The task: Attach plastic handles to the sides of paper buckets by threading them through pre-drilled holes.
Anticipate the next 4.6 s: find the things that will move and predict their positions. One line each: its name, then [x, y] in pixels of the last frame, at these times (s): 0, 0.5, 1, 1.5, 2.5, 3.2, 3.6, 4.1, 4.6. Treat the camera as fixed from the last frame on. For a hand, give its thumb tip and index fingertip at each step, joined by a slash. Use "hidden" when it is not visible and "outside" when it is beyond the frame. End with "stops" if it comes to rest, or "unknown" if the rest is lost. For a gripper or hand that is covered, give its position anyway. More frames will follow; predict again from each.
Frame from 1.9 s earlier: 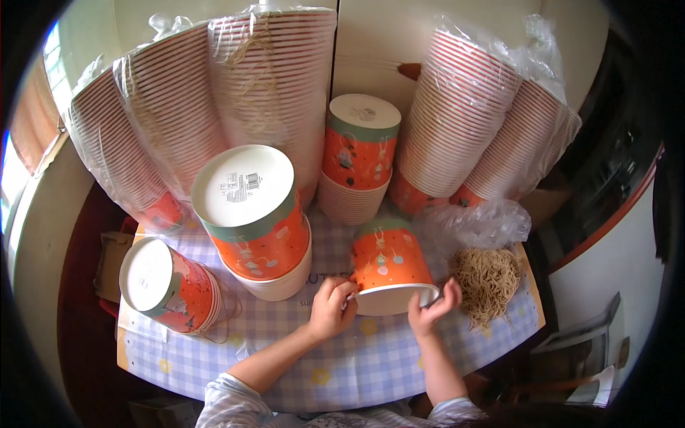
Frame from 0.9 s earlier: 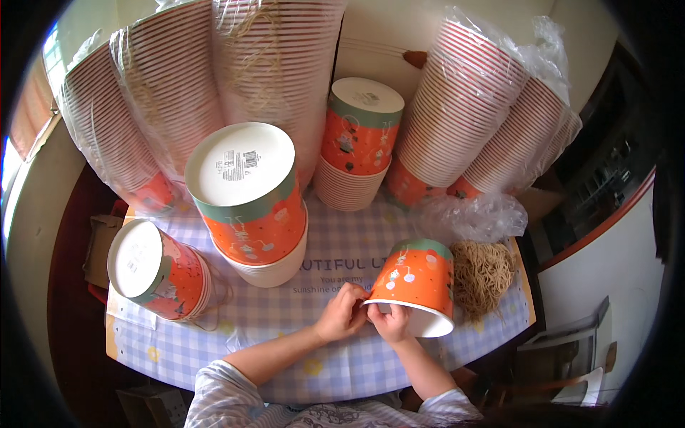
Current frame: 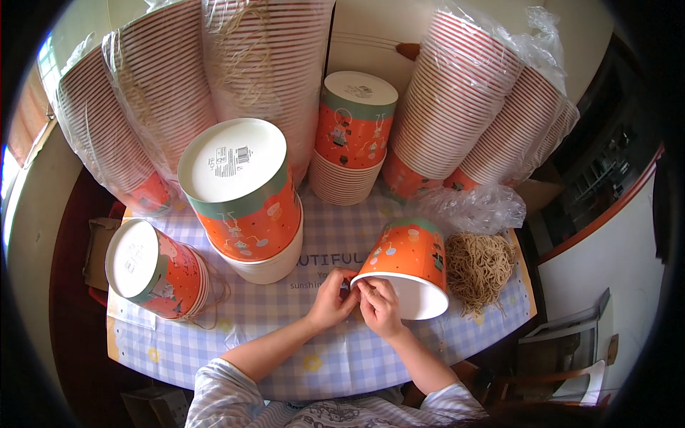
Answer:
orange paper bucket: [405, 269] [401, 262] [378, 244] [360, 232] [378, 241] [376, 243] [377, 244] [374, 235] [375, 233]
left hand: [358, 288]/[355, 274] [352, 281]/[350, 268] [331, 262]/[322, 249] [364, 297]/[369, 274] [362, 297]/[365, 282] [366, 303]/[370, 289] [366, 303]/[370, 290] [358, 291]/[360, 279] [359, 286]/[360, 273]
right hand: [362, 294]/[357, 280] [358, 298]/[351, 292] [416, 283]/[445, 268] [400, 281]/[401, 264] [376, 293]/[373, 283] [369, 294]/[377, 288] [371, 294]/[377, 292] [382, 292]/[386, 291] [417, 288]/[415, 285]

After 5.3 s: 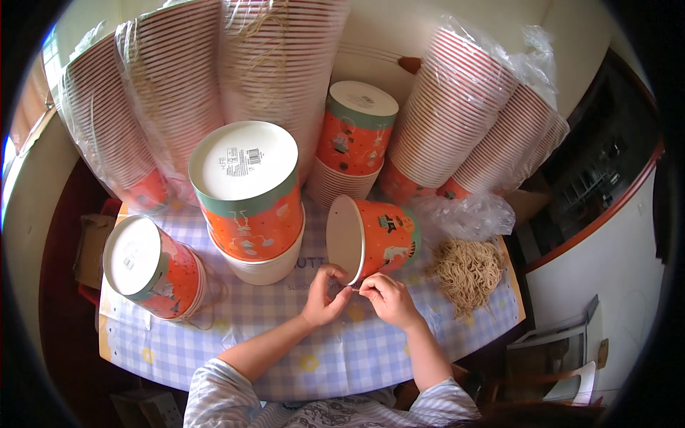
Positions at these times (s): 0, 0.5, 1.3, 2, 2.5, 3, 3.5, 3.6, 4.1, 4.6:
beige handle string: [359, 290] [361, 293] [360, 290] [358, 292] [359, 293] [371, 284] [375, 283] stops
left hand: [348, 286]/[345, 274] [354, 294]/[355, 290] [356, 293]/[353, 291] [356, 293]/[352, 291] [356, 294]/[351, 291] [355, 289]/[357, 280] [360, 294]/[359, 287] stops
right hand: [363, 291]/[367, 288] [363, 295]/[370, 291] [362, 294]/[366, 288] [359, 294]/[365, 291] [361, 294]/[365, 292] [372, 286]/[375, 283] [376, 282]/[382, 283] stops

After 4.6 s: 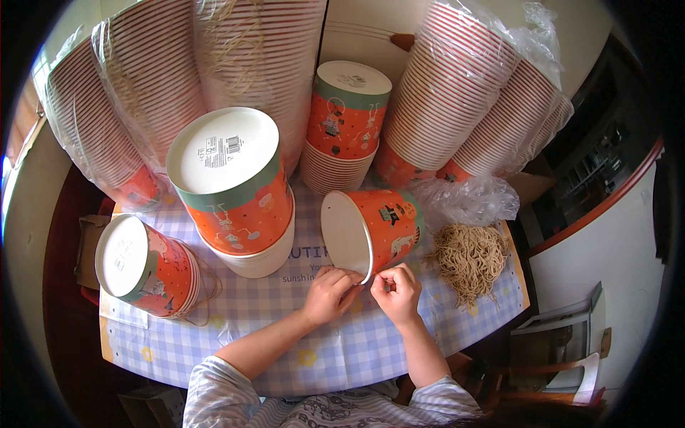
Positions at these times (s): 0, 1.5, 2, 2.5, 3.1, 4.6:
orange paper bucket: [370, 230] [360, 233] [360, 233] [369, 252] [365, 232] [365, 220]
beige handle string: [375, 275] [364, 283] [353, 285] [333, 310] [350, 270] [404, 258]
left hand: [357, 288]/[360, 279] [350, 282]/[352, 276] [342, 272]/[343, 266] [335, 265]/[333, 261] [339, 269]/[337, 266] [389, 250]/[391, 252]
right hand: [375, 276]/[382, 277] [365, 286]/[372, 283] [354, 292]/[363, 282] [326, 346]/[325, 336] [348, 286]/[375, 277] [404, 241]/[404, 244]

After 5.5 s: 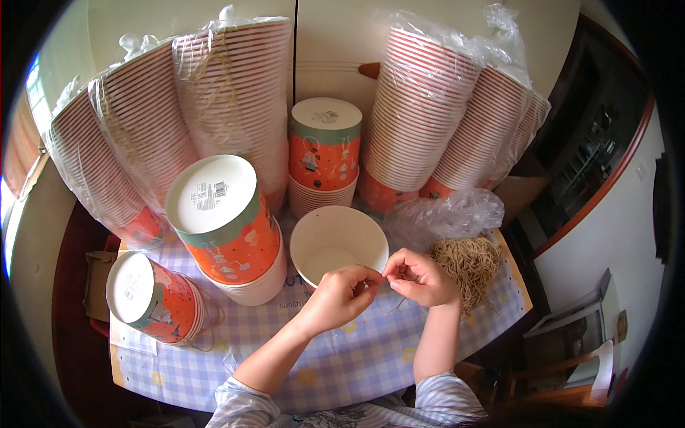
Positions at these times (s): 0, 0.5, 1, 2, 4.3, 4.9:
beige handle string: [386, 280] [378, 282] [376, 266] [362, 284] [365, 268] [365, 274]
left hand: [373, 290]/[376, 282] [377, 291]/[372, 278] [367, 282]/[363, 279] [358, 273]/[353, 268] [357, 274]/[356, 268] [358, 275]/[358, 273]
right hand: [388, 285]/[382, 277] [391, 286]/[389, 281] [389, 269]/[382, 261] [365, 304]/[374, 300] [369, 273]/[371, 268] [372, 274]/[372, 269]

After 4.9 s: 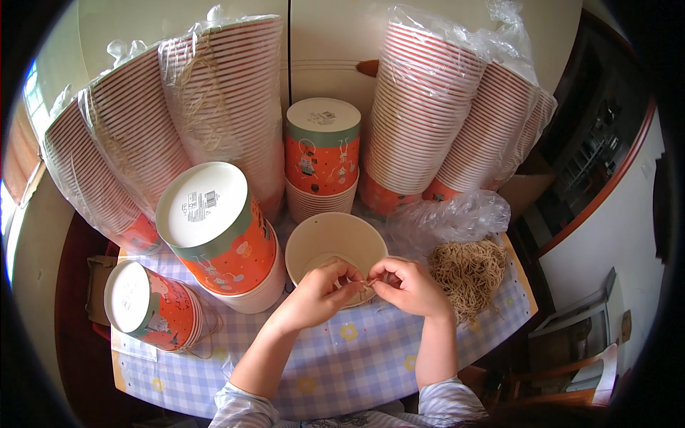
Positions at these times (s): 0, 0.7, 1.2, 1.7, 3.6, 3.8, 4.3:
left hand: [358, 285]/[359, 282] [365, 288]/[371, 285] [362, 289]/[359, 284] [346, 272]/[349, 270] [356, 282]/[354, 281] [357, 284]/[354, 283] [354, 289]/[352, 286]
right hand: [373, 283]/[373, 278] [370, 292]/[375, 287] [372, 282]/[380, 277] [369, 286]/[373, 281] [362, 295]/[370, 293] [361, 296]/[368, 295] [375, 298]/[382, 298]

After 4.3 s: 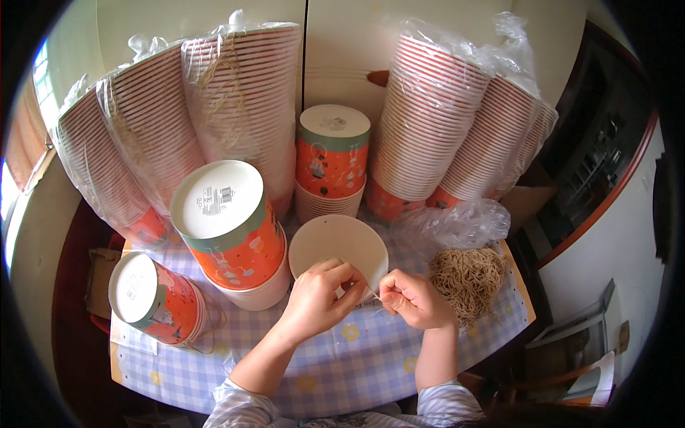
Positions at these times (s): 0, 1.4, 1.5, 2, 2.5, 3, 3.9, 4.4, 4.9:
orange paper bucket: [338, 254] [338, 254] [338, 254] [338, 254] [338, 254] [338, 254] [354, 256] [351, 258] [367, 291]
beige handle string: [374, 293] [350, 327] [351, 327] [348, 326] [346, 339] [338, 357] [342, 359] [430, 350] [419, 352]
left hand: [359, 287]/[357, 284] [345, 355]/[348, 354] [344, 355]/[346, 355] [341, 347]/[346, 349] [348, 320]/[351, 324] [347, 306]/[349, 312] [336, 299]/[340, 308] [313, 292]/[321, 284] [392, 328]/[397, 319]
right hand: [379, 296]/[385, 297] [344, 365]/[343, 365] [342, 367]/[343, 366] [342, 368]/[343, 368] [338, 388]/[341, 387] [330, 411]/[335, 408] outside [500, 401]/[485, 402] [501, 330]/[470, 331]

